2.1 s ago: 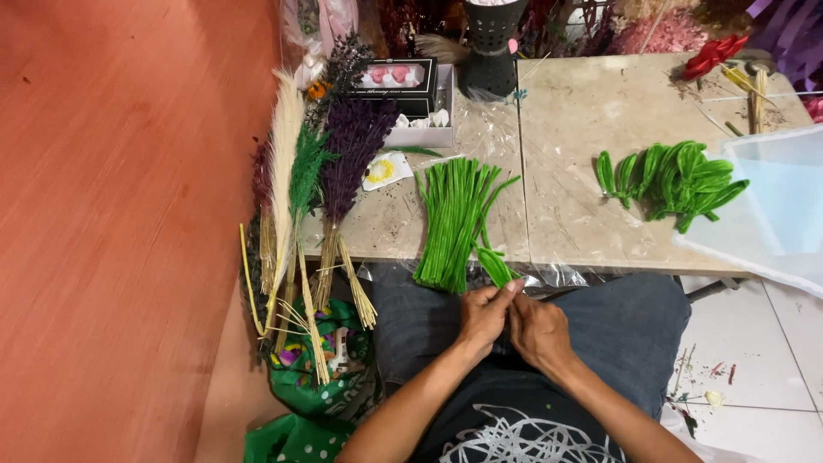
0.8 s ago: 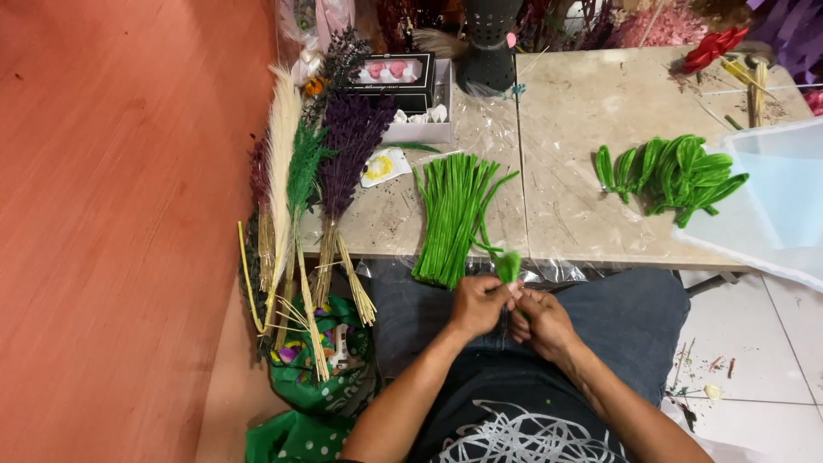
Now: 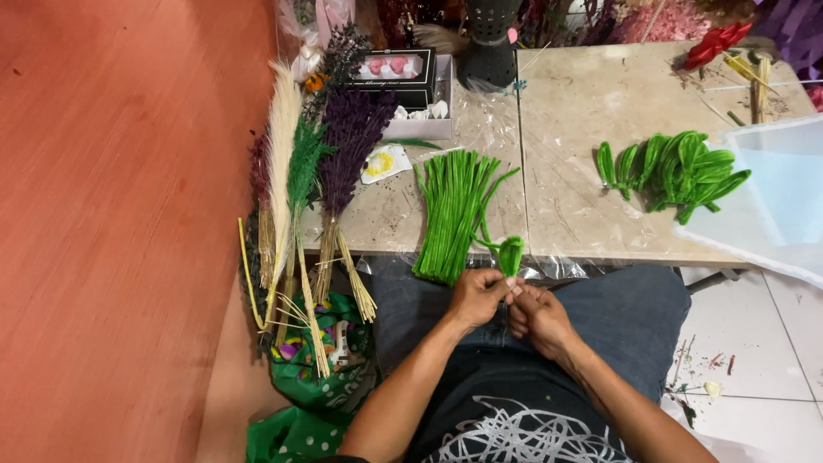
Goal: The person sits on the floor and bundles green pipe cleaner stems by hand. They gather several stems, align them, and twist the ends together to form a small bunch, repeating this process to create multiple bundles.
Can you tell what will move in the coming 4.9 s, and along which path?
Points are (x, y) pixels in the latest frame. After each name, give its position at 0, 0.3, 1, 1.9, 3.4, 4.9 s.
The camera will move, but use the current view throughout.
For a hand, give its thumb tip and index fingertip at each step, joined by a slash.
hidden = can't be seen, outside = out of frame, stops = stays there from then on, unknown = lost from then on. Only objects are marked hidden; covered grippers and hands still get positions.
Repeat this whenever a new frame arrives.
green pipe cleaner leaf bundle: (511, 258) (509, 252) (513, 266) (508, 266) (522, 292) (532, 296)
left hand: (517, 279)/(516, 294) (513, 271)/(513, 288) (518, 277)/(516, 298) (511, 266)/(507, 261) (516, 294)/(522, 295) (516, 304)/(524, 302)
right hand: (513, 287)/(507, 300) (511, 286)/(506, 301) (511, 291)/(512, 305) (516, 297)/(514, 307) (530, 291)/(525, 291) (527, 282)/(523, 285)

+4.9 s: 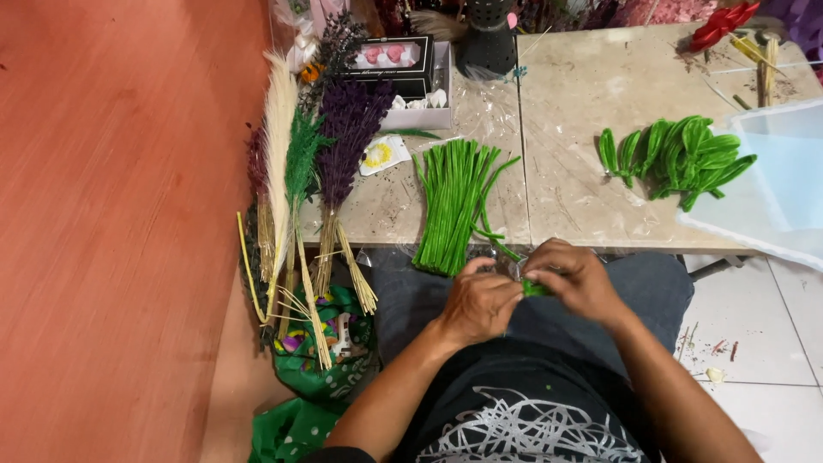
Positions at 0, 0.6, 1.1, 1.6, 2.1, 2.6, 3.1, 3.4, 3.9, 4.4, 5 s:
green pipe cleaner leaf bundle: (532, 287) (521, 283) (510, 280) (515, 290) (521, 307) (492, 254) (512, 244) (508, 249) (526, 254) (528, 252) (532, 251)
left hand: (517, 295)/(524, 293) (511, 290)/(517, 290) (505, 285)/(512, 286) (504, 292)/(512, 293) (511, 305)/(517, 307) (517, 273)/(514, 271) (512, 279)/(511, 280) (518, 291)/(515, 288) (509, 289)/(511, 294) (505, 292)/(506, 287) (510, 282)/(507, 280)
right hand: (527, 273)/(523, 275) (518, 270)/(517, 274) (515, 282)/(517, 288) (515, 293)/(517, 280) (526, 306)/(528, 309) (515, 274)/(513, 272) (503, 302)/(498, 293) (513, 276)/(512, 267) (511, 281)/(513, 277) (510, 271)/(516, 277) (513, 260)/(522, 273)

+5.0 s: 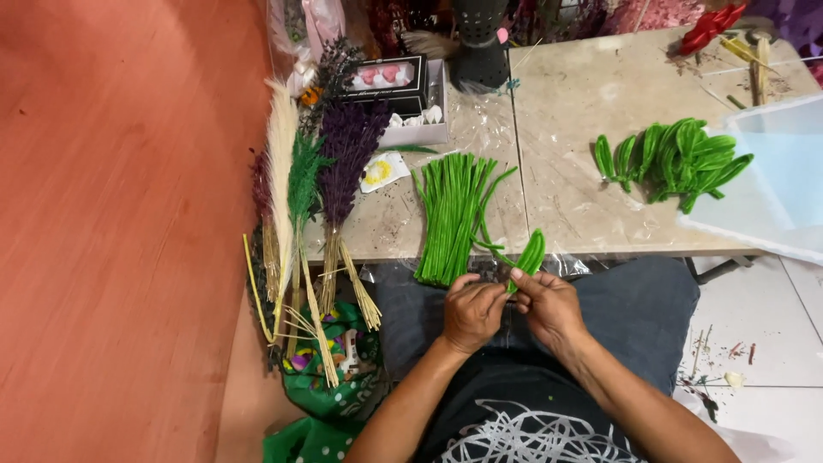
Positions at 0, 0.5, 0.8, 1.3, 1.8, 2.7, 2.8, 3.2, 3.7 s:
green pipe cleaner leaf bundle: (529, 260) (510, 269) (499, 285) (490, 284) (491, 284) (503, 269) (508, 267) (500, 276) (504, 265)
left hand: (508, 292)/(505, 290) (504, 316)/(501, 313) (495, 257)/(495, 263) (480, 252)/(478, 261) (471, 248)/(492, 251) (506, 269)/(501, 266) (521, 280)/(512, 270) (503, 261)/(494, 256) (513, 282)/(507, 292)
right hand: (511, 269)/(521, 282) (501, 291)/(511, 298) (496, 315)/(501, 316) (500, 312)/(497, 311) (497, 314)/(493, 310) (508, 293)/(506, 300) (511, 289)/(511, 300) (510, 299)/(512, 310) (506, 300)/(505, 307)

